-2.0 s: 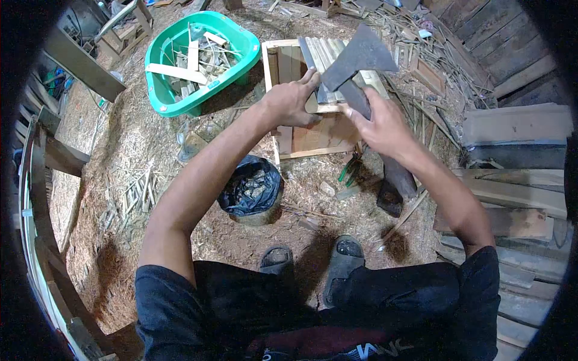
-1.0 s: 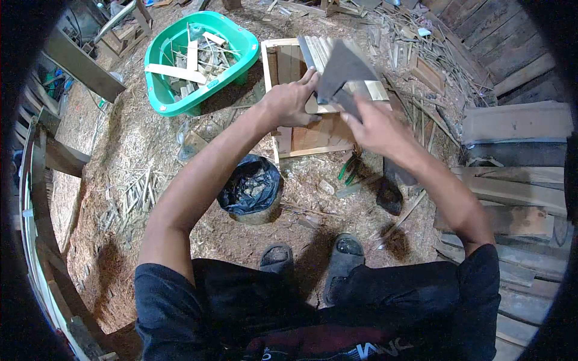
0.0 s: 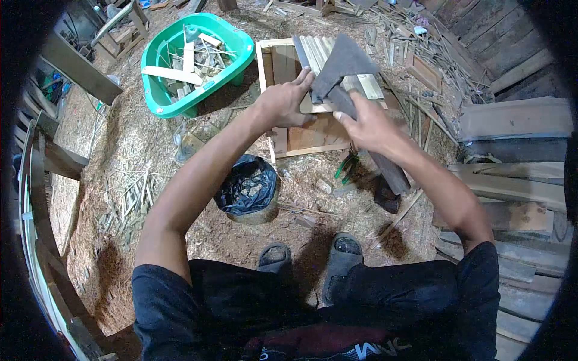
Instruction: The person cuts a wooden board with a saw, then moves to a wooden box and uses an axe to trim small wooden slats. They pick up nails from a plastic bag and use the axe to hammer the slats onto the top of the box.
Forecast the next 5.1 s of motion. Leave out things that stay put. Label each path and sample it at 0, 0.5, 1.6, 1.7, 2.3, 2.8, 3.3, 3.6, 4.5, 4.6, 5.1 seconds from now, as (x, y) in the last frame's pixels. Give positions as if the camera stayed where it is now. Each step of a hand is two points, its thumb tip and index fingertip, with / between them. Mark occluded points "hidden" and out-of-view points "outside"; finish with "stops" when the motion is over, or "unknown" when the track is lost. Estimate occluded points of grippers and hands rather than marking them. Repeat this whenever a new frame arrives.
axe with dark wooden handle: (356, 119) (359, 113) (350, 123) (347, 122) (357, 106) (357, 102) (372, 164) (346, 210) (338, 196) stops
left hand: (314, 119)/(310, 72) (310, 119)/(308, 71) (316, 124)/(295, 60) (316, 124)/(294, 59) (317, 123)/(294, 58) (317, 120)/(295, 59) (295, 143)/(306, 105) (269, 206)/(277, 198) (237, 192)/(235, 187) (233, 194)/(234, 186) (225, 193)/(226, 183)
right hand: (339, 111)/(350, 104) (344, 105)/(354, 98) (334, 112)/(344, 98) (333, 116)/(341, 104) (336, 98)/(347, 88) (336, 97)/(344, 85) (340, 161)/(347, 144) (332, 221)/(333, 205) (254, 186)/(249, 180) (246, 184)/(241, 180) (248, 188)/(243, 185)

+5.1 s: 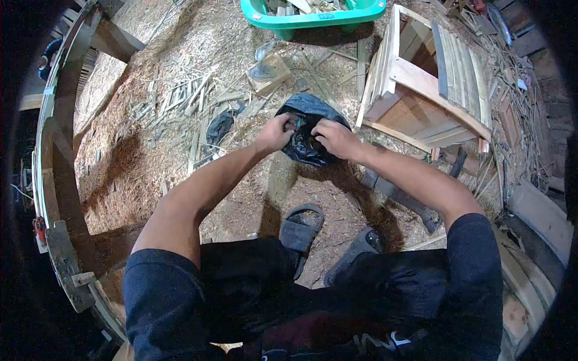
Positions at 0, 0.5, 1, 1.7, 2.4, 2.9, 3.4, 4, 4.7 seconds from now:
wooden box with slatted top: (421, 87) (421, 87) (421, 87) (421, 87) (421, 87) (424, 87) (432, 85) (444, 97) (455, 111)
small metal nail: hidden hidden hidden (312, 132) (337, 78) hidden hidden hidden (412, 60)
left hand: (292, 133)/(297, 122) (290, 170)/(303, 155) (288, 175)/(305, 154) (309, 140)/(305, 134) (344, 80)/(343, 79) (429, 48)/(429, 41) (456, 84)/(453, 72) (429, 42)/(429, 40) (414, 58)/(414, 61)
right hand: (319, 139)/(316, 133) (319, 155)/(318, 141) (318, 151)/(316, 143) (318, 127)/(316, 125) (386, 124)/(380, 130) (456, 113)/(442, 124) (482, 111)/(477, 104) (497, 110)/(502, 104) (439, 82)/(444, 78)

